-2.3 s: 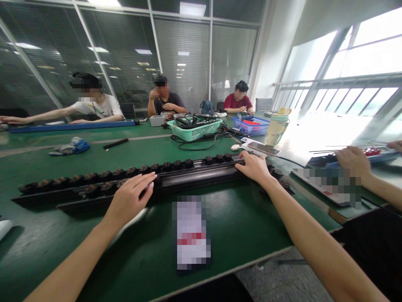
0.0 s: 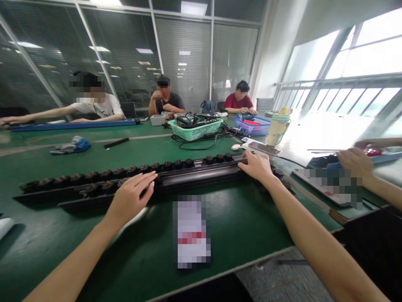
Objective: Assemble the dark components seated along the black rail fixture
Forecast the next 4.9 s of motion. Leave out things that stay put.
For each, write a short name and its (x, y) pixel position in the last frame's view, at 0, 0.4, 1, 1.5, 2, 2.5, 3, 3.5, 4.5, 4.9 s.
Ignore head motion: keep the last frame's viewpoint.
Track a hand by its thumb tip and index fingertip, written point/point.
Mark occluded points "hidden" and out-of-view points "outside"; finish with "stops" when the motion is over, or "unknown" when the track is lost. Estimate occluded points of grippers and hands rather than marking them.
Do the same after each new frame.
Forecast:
right hand: (240, 162)/(243, 159) (240, 162)/(243, 159) (242, 162)/(244, 161) (243, 162)/(245, 161) (243, 162)/(246, 160) (245, 162)/(247, 160) (247, 161)/(247, 160) (248, 161)/(248, 160) stops

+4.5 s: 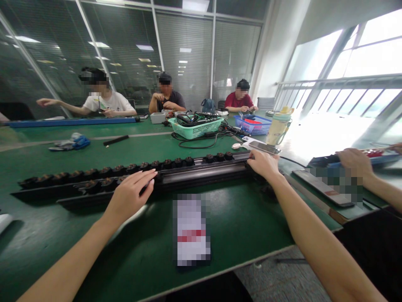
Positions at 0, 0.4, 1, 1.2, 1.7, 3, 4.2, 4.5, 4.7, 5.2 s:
left hand: (155, 184)/(159, 173) (155, 184)/(159, 173) (155, 184)/(159, 174) (155, 185)/(159, 173) (155, 184)/(159, 174) (154, 184)/(158, 174) (139, 177)/(144, 171) (133, 174)/(132, 179) (113, 169)/(110, 177) (94, 179)/(82, 187)
right hand: (250, 159)/(250, 159) (251, 159)/(250, 159) (252, 159)/(251, 159) (252, 159)/(251, 158) (252, 159)/(252, 159) (236, 170)/(241, 167) (192, 181)/(195, 182) (168, 185)/(167, 183) (152, 186)/(158, 176) (153, 185)/(156, 176)

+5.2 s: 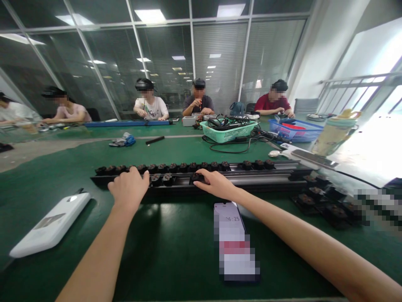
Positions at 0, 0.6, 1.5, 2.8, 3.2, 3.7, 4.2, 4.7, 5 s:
left hand: (147, 172)/(137, 177) (156, 172)/(151, 178) (159, 173)/(154, 179) stops

